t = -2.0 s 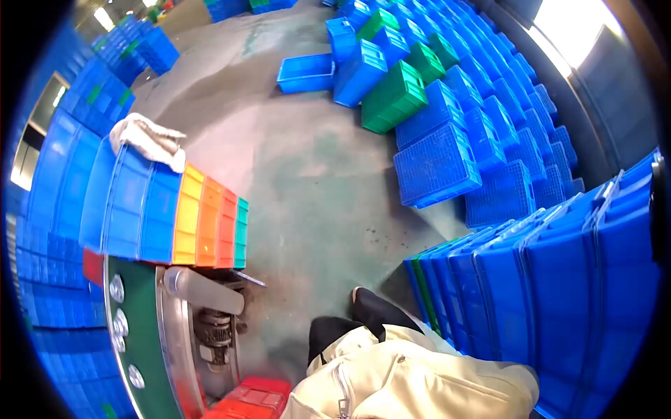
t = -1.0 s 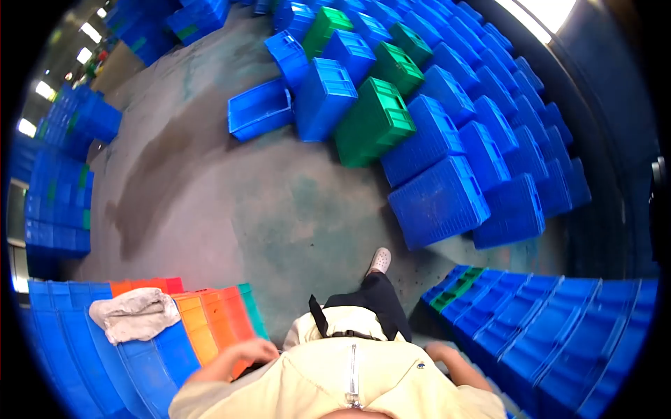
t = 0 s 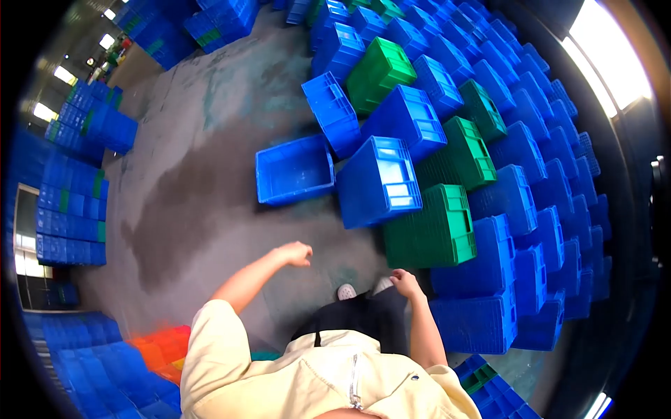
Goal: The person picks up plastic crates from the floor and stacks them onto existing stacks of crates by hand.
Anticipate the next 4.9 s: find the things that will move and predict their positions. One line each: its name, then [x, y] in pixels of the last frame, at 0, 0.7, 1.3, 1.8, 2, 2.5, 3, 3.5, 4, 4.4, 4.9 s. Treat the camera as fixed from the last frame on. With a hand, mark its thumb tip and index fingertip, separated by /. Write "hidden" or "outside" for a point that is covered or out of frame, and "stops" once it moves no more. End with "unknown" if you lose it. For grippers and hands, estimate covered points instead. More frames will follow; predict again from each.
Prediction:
blue plastic crate: [295, 170] [295, 170] [295, 170] [295, 170] [295, 170] [295, 170] [313, 159] [317, 167] [315, 152] [315, 153] hidden
blue plastic crate: [330, 111] [330, 112] [316, 130] [273, 186] [266, 193] [272, 192] [272, 190] [273, 187] [288, 182] [281, 178] [272, 178]
blue plastic crate: [377, 181] [380, 187] [365, 197] [366, 192] [364, 191] [363, 190] [361, 190] [361, 189] [362, 191] [351, 186] [300, 145]
left hand: [310, 264]/[312, 254] [331, 97]/[319, 97] [311, 100]/[306, 100] [244, 164]/[232, 161] [292, 157]/[282, 155] [310, 155]/[300, 149] [313, 151]/[303, 143] [304, 170]/[301, 157] [302, 187]/[308, 179] [288, 187]/[290, 175] [235, 174]/[238, 179]
right hand: [392, 278]/[395, 271] [373, 176]/[385, 168] [378, 166]/[393, 164] [368, 167]/[379, 168] [363, 169]/[375, 170] [363, 169]/[375, 170] [359, 171]/[372, 173] [359, 171]/[372, 170] [362, 182]/[373, 182] [353, 188]/[366, 185] [293, 177]/[293, 174]

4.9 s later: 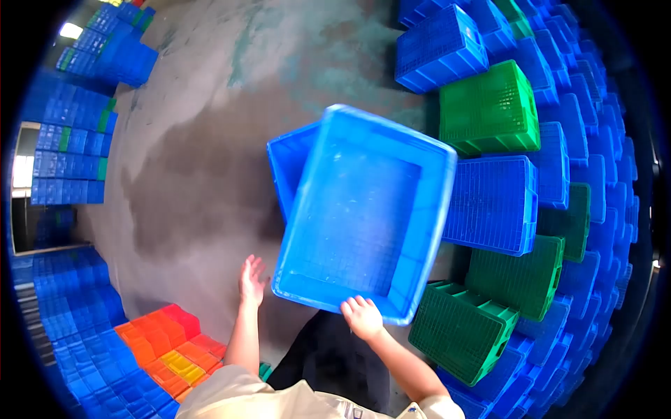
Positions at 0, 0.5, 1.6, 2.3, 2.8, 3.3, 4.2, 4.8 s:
blue plastic crate: [365, 215] [310, 178] [335, 236] stops
green plastic crate: [463, 331] [463, 331] [463, 331] [459, 342] [429, 345] [319, 218] [327, 251] [327, 251]
blue plastic crate: [461, 398] [461, 398] [461, 398] [447, 418] outside outside [355, 214] [278, 159]
left hand: [252, 261]/[255, 256] [276, 246]/[264, 238] [389, 289]/[389, 272] [468, 381]/[471, 368] [430, 373]/[426, 365] [314, 316]/[322, 303] [311, 303]/[312, 289] [249, 291]/[237, 272]
right hand: [348, 314]/[350, 310] [331, 249]/[332, 248] outside outside outside outside outside/[405, 404] [252, 320]/[272, 301]

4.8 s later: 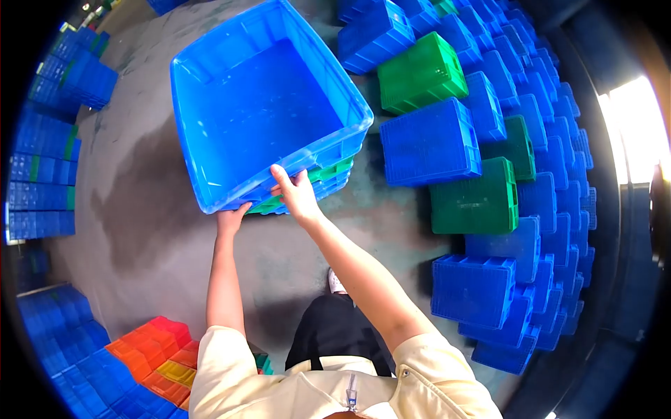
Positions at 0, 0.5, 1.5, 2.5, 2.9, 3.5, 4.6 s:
blue plastic crate: [267, 105] [252, 109] [222, 87] stops
blue plastic crate: [474, 290] [474, 290] [474, 290] [455, 299] [481, 239] [240, 69] [232, 158]
blue plastic crate: [505, 319] [505, 319] [505, 319] [478, 340] [533, 340] [640, 146] [199, 21]
left hand: [251, 206]/[239, 194] [246, 205]/[236, 196] [483, 316]/[488, 297] [484, 307]/[477, 302] [424, 384]/[417, 346] [287, 143]/[280, 143] [248, 140]/[226, 140]
right hand: [273, 167]/[282, 170] [395, 304]/[404, 299] [504, 352]/[505, 354] [496, 355]/[504, 353] [534, 375]/[536, 375] [645, 272]/[651, 260] unknown

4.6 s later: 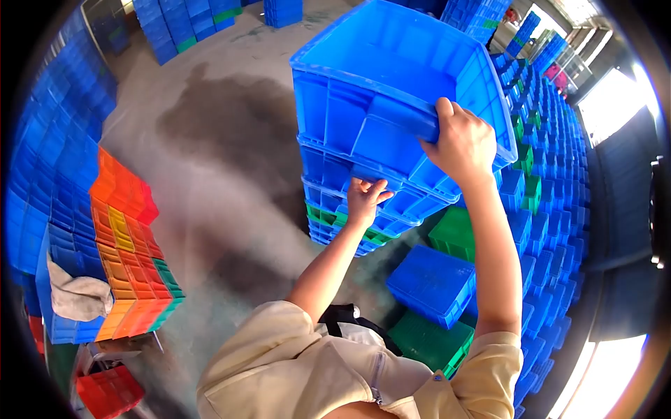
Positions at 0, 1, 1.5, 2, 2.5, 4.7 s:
blue plastic crate: [362, 178] [480, 199] stops
blue plastic crate: [404, 94] [493, 179] stops
blue plastic crate: [423, 394] [423, 394] [423, 394] [423, 394] [423, 394] [428, 409]
left hand: [383, 182]/[373, 171] [276, 312]/[275, 310] [346, 369]/[350, 366] [412, 415]/[415, 410] outside outside
right hand: [430, 138]/[445, 120] outside outside outside outside unknown

